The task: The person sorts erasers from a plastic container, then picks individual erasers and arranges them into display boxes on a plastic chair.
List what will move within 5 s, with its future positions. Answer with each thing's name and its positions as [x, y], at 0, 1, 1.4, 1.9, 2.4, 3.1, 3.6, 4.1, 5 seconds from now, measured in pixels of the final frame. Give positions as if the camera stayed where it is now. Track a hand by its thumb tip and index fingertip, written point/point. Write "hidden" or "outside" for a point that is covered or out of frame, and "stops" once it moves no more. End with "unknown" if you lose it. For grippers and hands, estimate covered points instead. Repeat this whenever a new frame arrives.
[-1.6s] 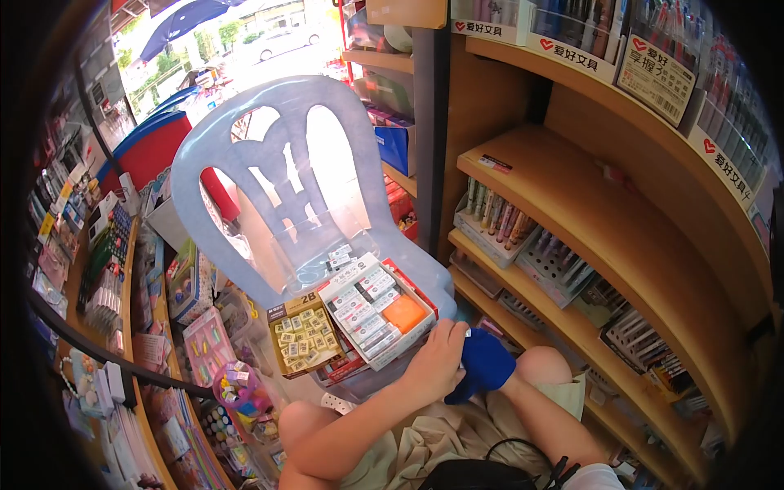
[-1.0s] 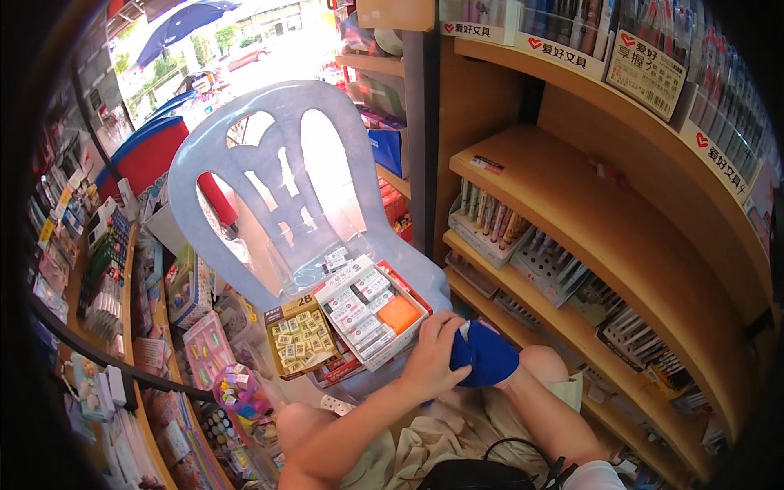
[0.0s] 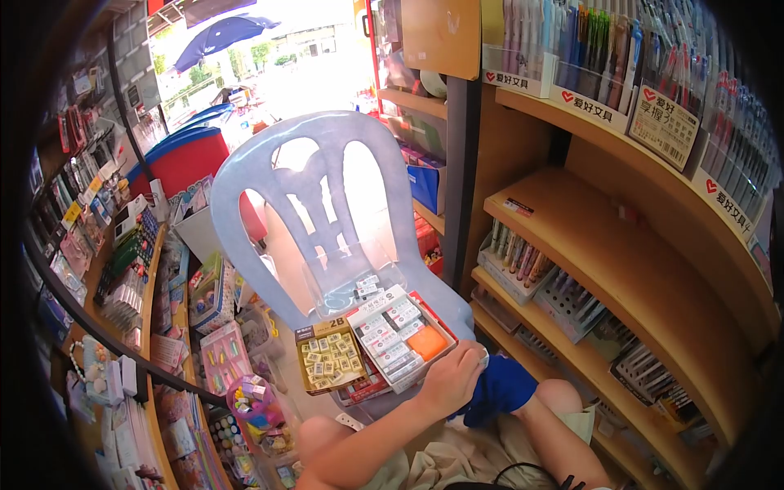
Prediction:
blue cloth: [501, 387] [483, 384] [485, 386] [485, 381] [503, 383] [501, 387] [509, 383] [504, 387] [481, 385]
white sleeved eraser: hidden hidden hidden [418, 350] [445, 358] [481, 366] [494, 375] hidden hidden
left hand: [482, 365]/[483, 353] [400, 365]/[407, 345] [406, 376]/[399, 363] [412, 362]/[407, 353] [491, 400]/[484, 359] [486, 391]/[482, 347] [499, 394]/[492, 357] [480, 381]/[492, 368] [388, 354]/[382, 337]
right hand: [474, 380]/[469, 366] [469, 414]/[451, 391] [466, 397]/[459, 379] [468, 407]/[457, 392] [489, 356]/[473, 357] [475, 384]/[464, 359] [494, 357]/[478, 358] [487, 359]/[476, 359] [468, 388]/[454, 379]

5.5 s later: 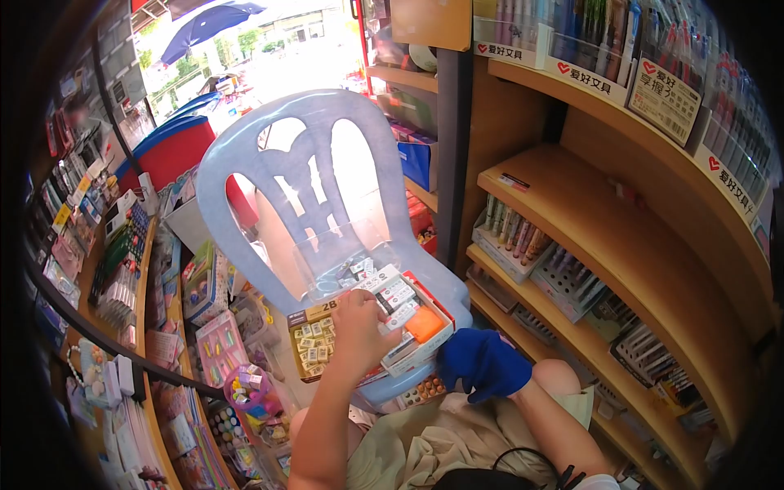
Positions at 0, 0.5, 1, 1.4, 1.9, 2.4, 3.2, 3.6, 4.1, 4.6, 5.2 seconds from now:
blue cloth: [485, 363] [505, 366] [502, 366] [500, 366] [502, 363] [488, 369] [482, 367] [496, 377] [502, 368] stops
white sleeved eraser: [402, 315] [489, 361] [472, 348] [485, 364] [473, 342] hidden hidden hidden hidden hidden hidden
white sleeved eraser: hidden hidden hidden hidden hidden hidden [404, 326] [480, 366] [487, 362] [492, 358] [485, 359]
left hand: [396, 334]/[382, 324] [487, 386]/[482, 360] [484, 374]/[476, 337] [484, 379]/[485, 345] [469, 354]/[465, 328] [397, 325]/[391, 302] [408, 338]/[401, 323] [478, 376]/[473, 359] [488, 382]/[485, 338] [490, 382]/[487, 340] [486, 373]/[482, 335]
right hand: [463, 374]/[450, 350] [486, 337]/[478, 341] [475, 385]/[466, 365] [471, 363]/[470, 347] [474, 370]/[484, 350] [470, 349]/[464, 359] [457, 366]/[459, 359] [456, 394]/[452, 356] [486, 340]/[468, 335] [496, 333]/[482, 336] [484, 341]/[473, 338]

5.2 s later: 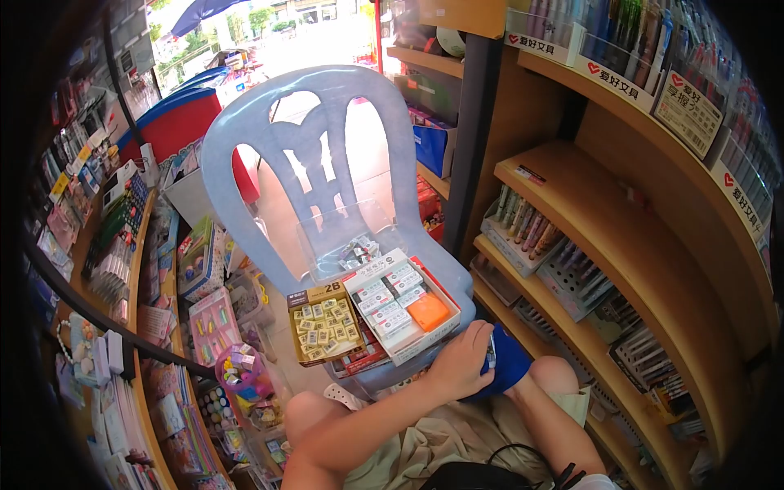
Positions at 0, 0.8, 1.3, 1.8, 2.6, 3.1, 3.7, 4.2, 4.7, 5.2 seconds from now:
blue cloth: [507, 364] [492, 361] [489, 361] [486, 362] [502, 360] [508, 360] [512, 360] [486, 361] stops
white sleeved eraser: [403, 338] [403, 338] [414, 333] [411, 327] hidden hidden [497, 351] hidden hidden hidden
orange square eraser: [428, 311] [428, 311] [428, 311] [428, 311] [428, 311] [428, 311] [428, 311] [428, 311] [428, 311] [425, 291]
left hand: [491, 366]/[490, 327] [410, 321]/[405, 305] [410, 341]/[413, 330] [409, 333]/[407, 319] [484, 358]/[485, 335] [493, 370]/[494, 330] [496, 372]/[498, 331] [402, 298]/[396, 254] [422, 328]/[421, 300] [413, 296]/[409, 288]
right hand: [489, 333]/[478, 330] [496, 324]/[482, 336] [494, 326]/[482, 335] [491, 325]/[477, 336] [489, 326]/[482, 326] [494, 328]/[478, 324] [476, 353]/[464, 339] [487, 327]/[474, 335] [485, 329]/[474, 334] [472, 339]/[465, 341]

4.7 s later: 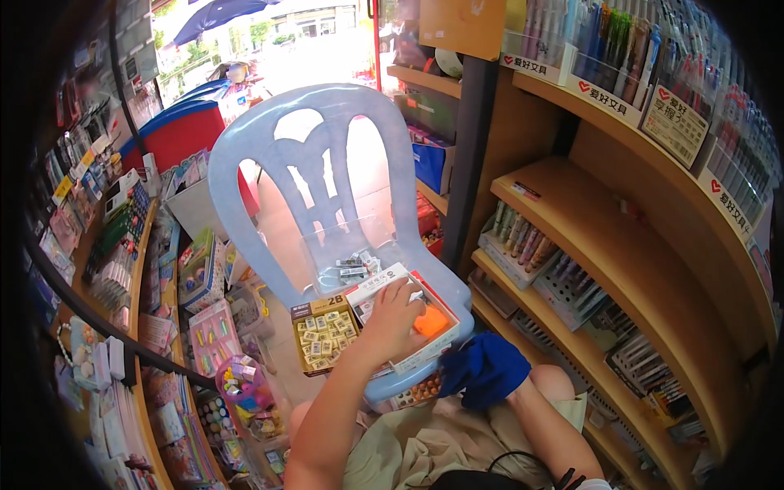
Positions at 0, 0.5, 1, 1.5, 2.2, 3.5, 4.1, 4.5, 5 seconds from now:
blue cloth: [485, 369] [484, 366] [498, 375] [496, 375] [513, 375] [544, 361] [544, 360] [533, 361] [529, 359]
orange square eraser: [430, 322] [425, 303] [480, 350] [483, 355] [505, 357] [542, 315] [600, 236] stops
left hand: [422, 339]/[421, 312] [414, 308]/[409, 301] [469, 344]/[461, 343] [479, 354]/[470, 352] [500, 362]/[493, 357] [534, 322]/[525, 312] [518, 290]/[512, 286] [422, 340]/[436, 317] [422, 327]/[415, 315]
right hand: [483, 340]/[473, 344] [470, 348]/[464, 351] [466, 391]/[461, 365] [480, 345]/[474, 343] [491, 359]/[491, 356] [545, 326]/[538, 333] [540, 328]/[532, 336] [534, 325]/[525, 334] [529, 325]/[519, 331]

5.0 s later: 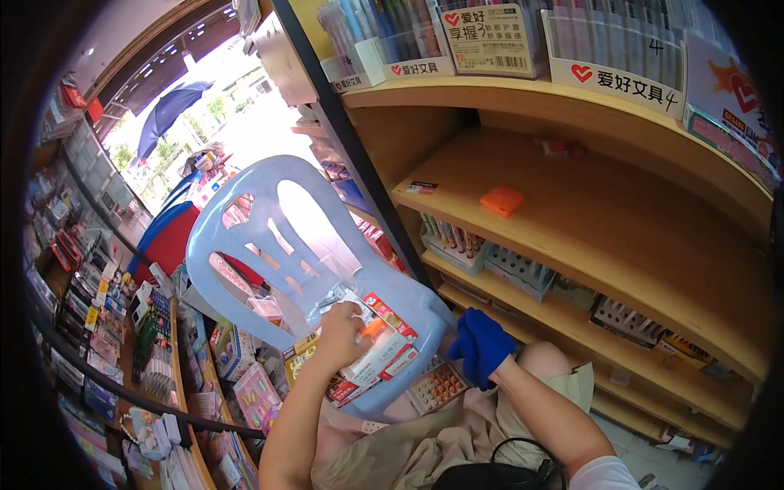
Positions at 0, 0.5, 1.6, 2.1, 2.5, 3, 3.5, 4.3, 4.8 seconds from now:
blue cloth: [483, 347] [463, 355] [472, 361] [477, 357] [477, 361] [476, 367] [473, 365] [474, 352] [475, 352]
orange square eraser: [374, 330] [429, 337] [441, 358] [439, 349] [438, 349] [447, 355] [439, 351] [435, 298] [503, 198]
left hand: [370, 342]/[362, 334] [418, 347]/[411, 344] [442, 373]/[435, 341] [433, 371]/[423, 338] [430, 369]/[417, 334] [454, 369]/[442, 331] [447, 365]/[441, 326] [445, 316]/[424, 288] [494, 205]/[453, 178]
right hand: [471, 314]/[463, 323] [422, 355]/[427, 334] [441, 345]/[438, 335] [440, 371]/[438, 351] [444, 382]/[434, 346] [442, 384]/[435, 364] [433, 373]/[425, 357] [442, 348]/[444, 345] [443, 346]/[449, 349]

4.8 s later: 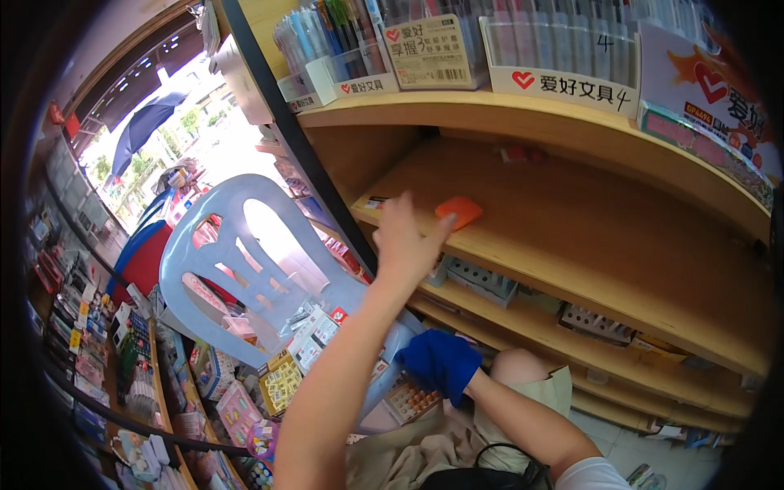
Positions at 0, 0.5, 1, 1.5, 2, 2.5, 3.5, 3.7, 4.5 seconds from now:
blue cloth: [441, 363] [429, 368] [396, 383] [433, 372] [441, 373] [416, 384] [401, 383] [399, 385] [389, 389]
white sleeved eraser: hidden hidden [316, 365] [358, 371] [401, 374] [383, 372] hidden hidden hidden
white sleeved eraser: hidden hidden hidden [312, 370] [312, 370] [312, 370] [312, 370] [312, 370] [379, 369]
left hand: [448, 218]/[406, 193] [329, 377]/[318, 362] [326, 371]/[308, 363] [411, 394]/[389, 361] [414, 395]/[392, 358] [394, 388]/[375, 360] [327, 378]/[315, 362] [327, 376]/[315, 361] [373, 383]/[366, 373]
right hand: [409, 358]/[415, 361] [392, 362]/[412, 376] [378, 394]/[361, 369] [410, 370]/[411, 363] [423, 363]/[414, 354] [392, 387]/[389, 378] [382, 395]/[376, 393] [389, 405]/[377, 396] [363, 412]/[348, 380]

